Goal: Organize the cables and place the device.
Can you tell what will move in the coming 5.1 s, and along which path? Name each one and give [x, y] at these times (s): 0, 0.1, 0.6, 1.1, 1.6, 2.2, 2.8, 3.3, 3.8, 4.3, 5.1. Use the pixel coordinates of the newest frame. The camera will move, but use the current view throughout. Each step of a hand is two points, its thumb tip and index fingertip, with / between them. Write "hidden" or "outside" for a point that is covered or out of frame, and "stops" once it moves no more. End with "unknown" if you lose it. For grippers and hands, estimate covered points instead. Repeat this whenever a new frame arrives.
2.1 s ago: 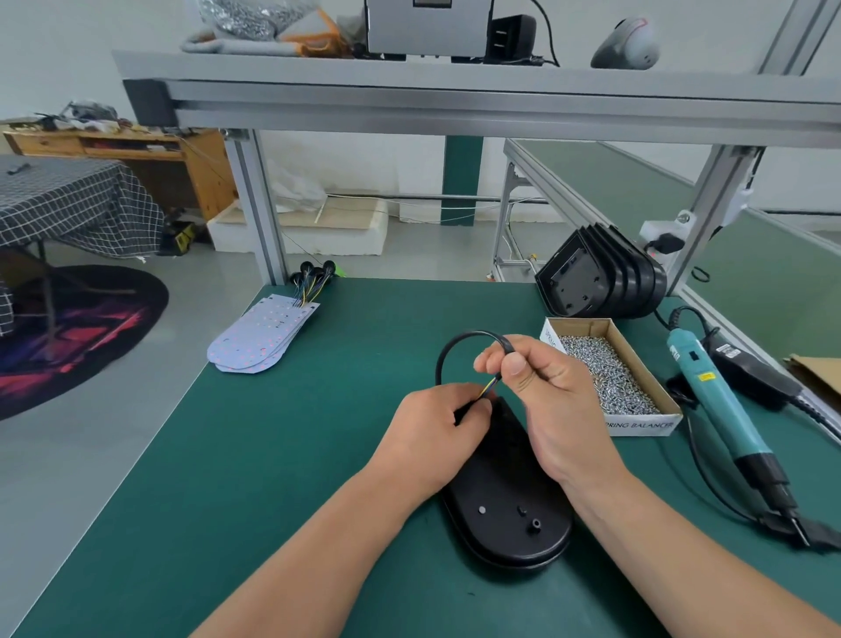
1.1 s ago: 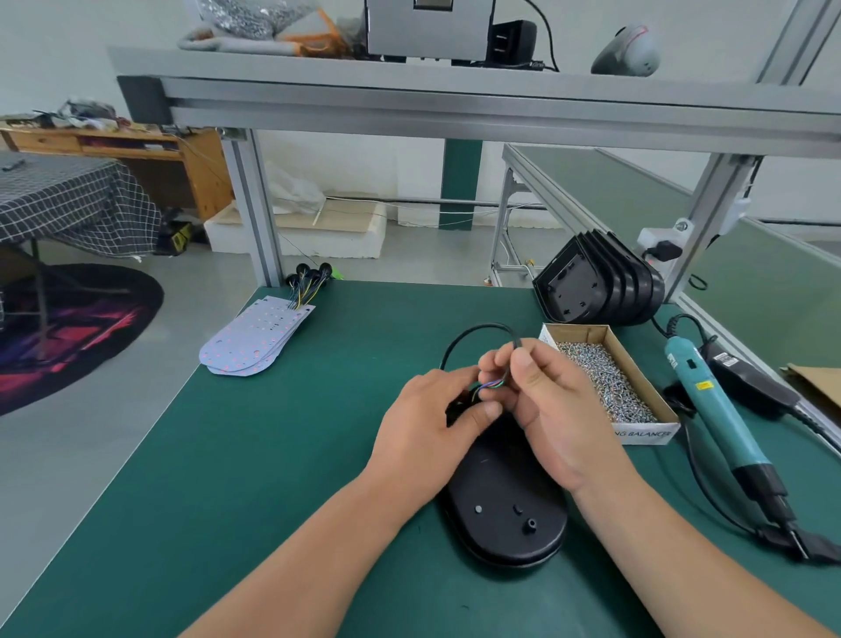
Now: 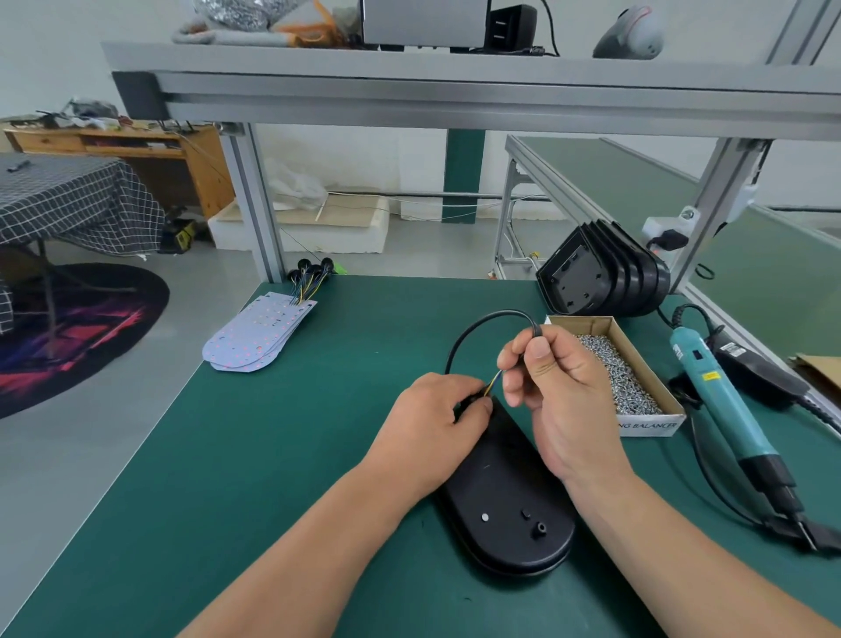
black casing with fitted LED board and cable: [507, 492] [509, 492] [504, 491] [501, 488] [494, 492] [498, 452] [476, 443] [479, 443] [480, 443] [476, 443] [465, 423]
left hand: [483, 399]/[465, 415] [482, 401]/[460, 419] [479, 411]/[473, 363] [465, 419]/[449, 420] [454, 412]/[443, 374] [460, 355]/[489, 370] [442, 341]/[463, 331] [457, 342]/[471, 323] [464, 346]/[475, 324] [451, 342]/[469, 330] [413, 321]/[474, 334]
right hand: [528, 336]/[512, 349] [529, 336]/[513, 350] [543, 342]/[525, 344] [493, 379]/[475, 341] [477, 415]/[474, 391] [494, 376]/[495, 349] [503, 375]/[500, 342] [500, 370]/[500, 340] [505, 374]/[499, 343] [497, 372]/[490, 344] [494, 367]/[491, 342]

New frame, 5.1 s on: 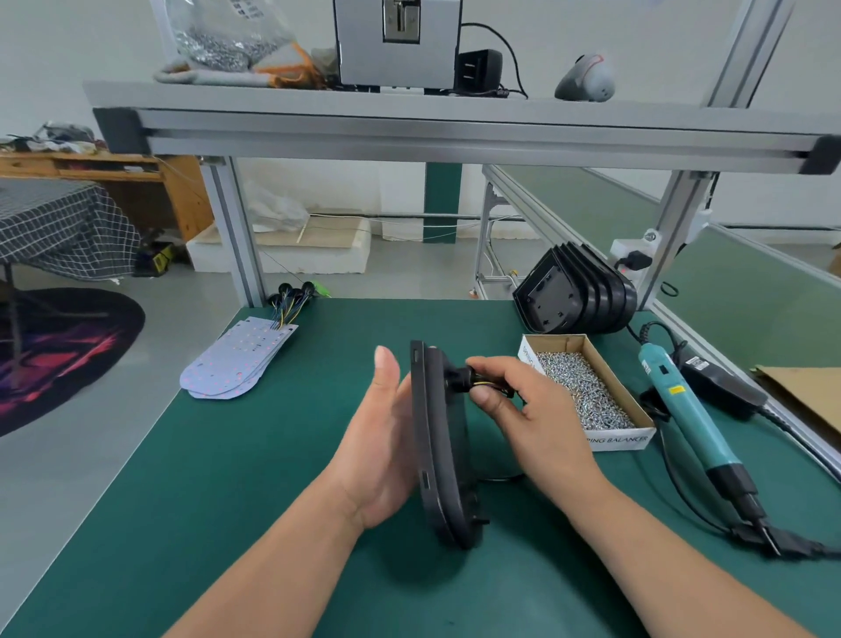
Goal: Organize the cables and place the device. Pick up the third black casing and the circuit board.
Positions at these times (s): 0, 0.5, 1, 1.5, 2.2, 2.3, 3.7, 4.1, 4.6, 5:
black casing with fitted LED board and cable: [444, 445] [445, 458] [434, 435] [530, 389] outside outside hidden hidden hidden hidden
empty black plastic casing: [548, 295] [548, 295] [548, 295] [548, 295] [548, 295] [548, 295] [548, 295] [545, 295] [504, 286] [445, 398]
left hand: [391, 346]/[452, 356] [424, 396]/[435, 393] [404, 375]/[407, 373] [379, 367]/[390, 352] [398, 374]/[412, 368] [397, 374]/[411, 369] [398, 372]/[414, 372] [398, 372]/[414, 374] [393, 368]/[406, 379] [294, 353]/[296, 346]
right hand: [471, 388]/[468, 364] [493, 427]/[480, 418] [486, 396]/[483, 421] [578, 356]/[568, 380] outside outside [666, 326]/[653, 319] [602, 317]/[568, 321] [534, 321]/[524, 313] [480, 484]/[475, 473]

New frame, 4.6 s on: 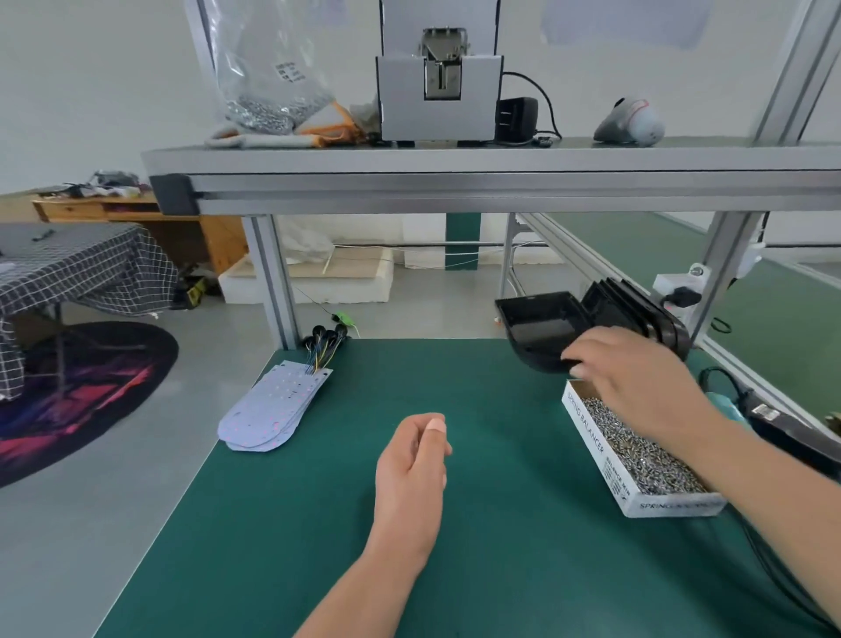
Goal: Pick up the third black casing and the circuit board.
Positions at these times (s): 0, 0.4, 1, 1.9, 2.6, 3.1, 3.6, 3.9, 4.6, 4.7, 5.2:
empty black plastic casing: [547, 330] [492, 458] [505, 489] [519, 518] stops
white LED circuit board with cable: [273, 403] [273, 403] [272, 398] [408, 433] [409, 422] [398, 397] [382, 479] [392, 517] [422, 538] [423, 535] [412, 514]
white LED circuit board with cable: hidden hidden hidden [279, 414] [279, 414] [279, 414] [279, 414] [343, 402] [401, 378] stops
left hand: [437, 424]/[450, 434] [333, 405]/[334, 396] [232, 420]/[222, 434] [367, 460]/[379, 425] [392, 456]/[403, 437] [367, 406]/[376, 410] [359, 453]/[365, 444] [372, 466]/[369, 462] [399, 483]/[405, 482] [398, 481]/[403, 481] [388, 468]/[391, 463]
right hand: [582, 369]/[571, 360] [535, 556]/[531, 545] [535, 618]/[537, 599] [531, 468]/[517, 445] [458, 439]/[449, 442] [469, 462]/[454, 457] [483, 429]/[469, 418] [394, 389]/[395, 415] [418, 392]/[398, 368] [423, 395]/[406, 373] [439, 382]/[416, 362]

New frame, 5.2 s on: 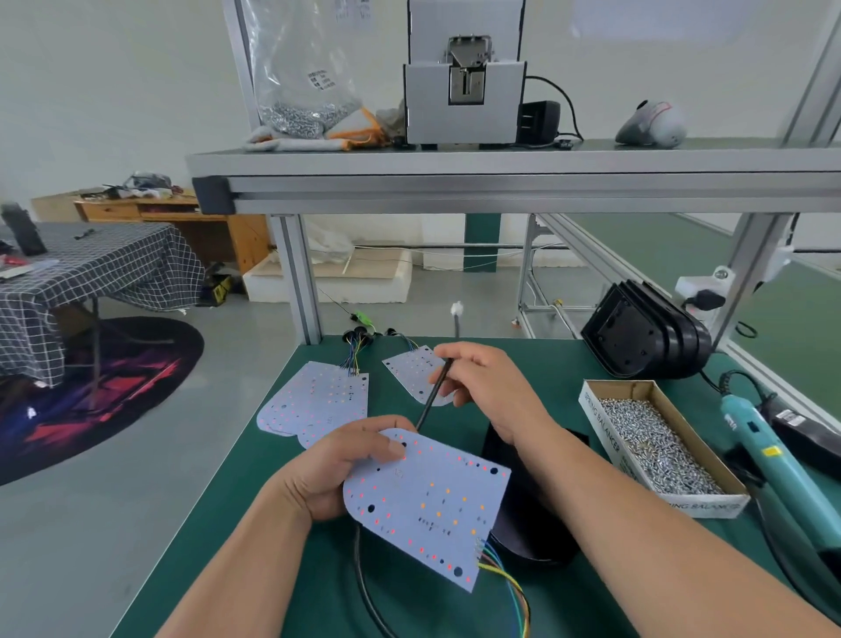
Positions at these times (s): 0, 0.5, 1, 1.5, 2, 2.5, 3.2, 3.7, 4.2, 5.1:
empty black plastic casing: [531, 502] [531, 502] [531, 502] [545, 498] [542, 500] [546, 504] [552, 505] [556, 504] [571, 522] [622, 500]
white LED circuit board with cable: [428, 504] [407, 411] [466, 388] [493, 399] [505, 399] [505, 400] [522, 407] [542, 424] [540, 434] [601, 425]
left hand: [407, 456]/[409, 452] [380, 402]/[390, 384] [427, 396]/[443, 392] [450, 406]/[475, 400] [463, 403]/[480, 399] [466, 405]/[480, 408] [454, 404]/[486, 413] [507, 444]/[507, 410] [504, 447]/[538, 446] [458, 422]/[450, 424]
right hand: [457, 377]/[435, 357] [557, 367]/[553, 362] [559, 417]/[557, 415] [538, 433]/[542, 430] [518, 431]/[516, 414] [557, 395]/[517, 390] [552, 409]/[543, 392] [560, 407]/[547, 381] [558, 405]/[541, 387] [617, 402]/[584, 393]

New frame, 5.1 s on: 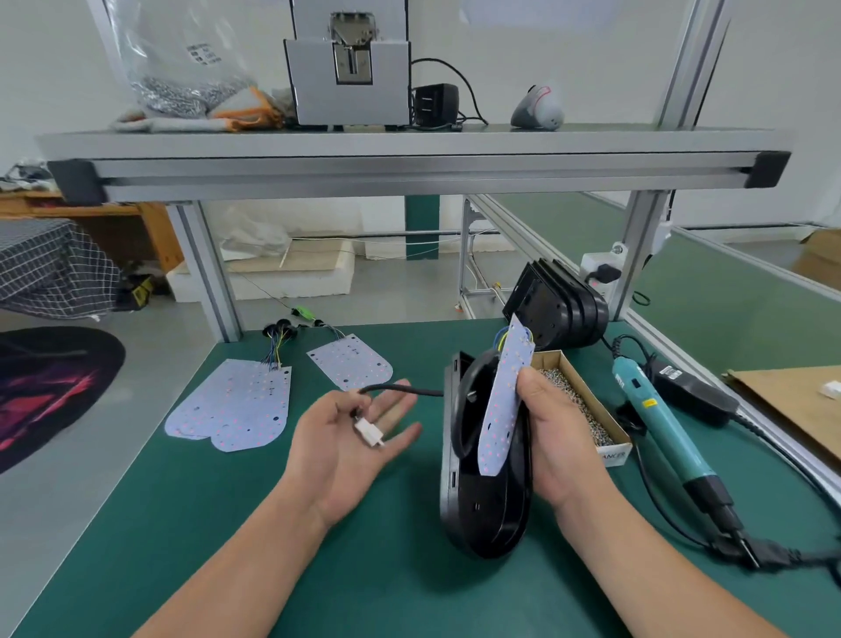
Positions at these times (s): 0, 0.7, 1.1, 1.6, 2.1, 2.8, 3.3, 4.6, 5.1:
empty black plastic casing: [484, 458] [470, 482] [488, 466] [467, 500] [480, 494] [447, 444] [418, 443] [405, 451] [410, 447]
white LED circuit board with cable: [505, 395] [483, 412] [503, 396] [473, 420] [480, 419] [503, 446] [508, 490] [488, 497] [493, 498]
left hand: [371, 405]/[363, 408] [430, 460]/[446, 430] [398, 421]/[395, 440] [361, 388]/[358, 403] [409, 434]/[411, 392] [387, 411]/[405, 409] [374, 403]/[386, 411] [375, 393]/[391, 370] [380, 386]/[404, 372]
right hand: [517, 372]/[490, 367] [491, 379]/[472, 376] [516, 367]/[496, 362] [480, 383]/[459, 381] [493, 381]/[469, 365] [503, 394]/[486, 358] [487, 393]/[466, 380] [388, 396]/[398, 389] [404, 387]/[394, 379]

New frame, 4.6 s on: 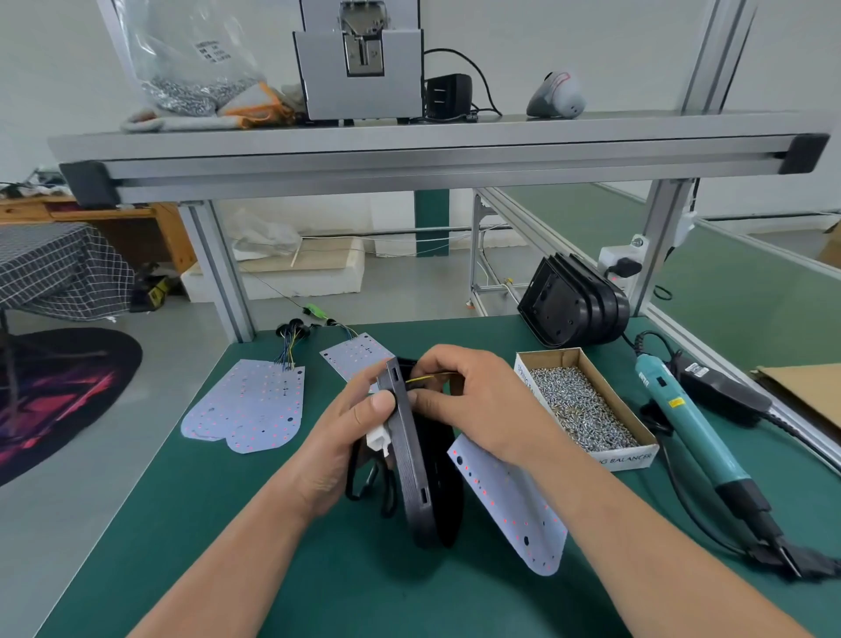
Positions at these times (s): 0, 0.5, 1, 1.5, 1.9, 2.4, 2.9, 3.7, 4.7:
empty black plastic casing: [423, 454] [428, 450] [423, 450] [421, 451] [422, 454] [425, 453] [444, 436] [454, 430] [465, 422]
white LED circuit board with cable: [510, 502] [515, 503] [510, 515] [497, 520] [501, 519] [502, 520] [514, 502] [522, 498] [487, 497]
left hand: [391, 395]/[407, 370] [397, 387]/[420, 372] [397, 398]/[420, 374] [396, 407]/[417, 371] [396, 405]/[420, 380] [402, 404]/[419, 381] [392, 387]/[416, 386] [406, 392]/[419, 398] [379, 415]/[405, 388]
right hand: [404, 398]/[415, 391] [421, 388]/[411, 380] [406, 388]/[402, 380] [398, 397]/[402, 388] [407, 396]/[382, 383] [400, 389]/[382, 384] [429, 376]/[423, 385] [434, 376]/[425, 409] [456, 394]/[457, 395]

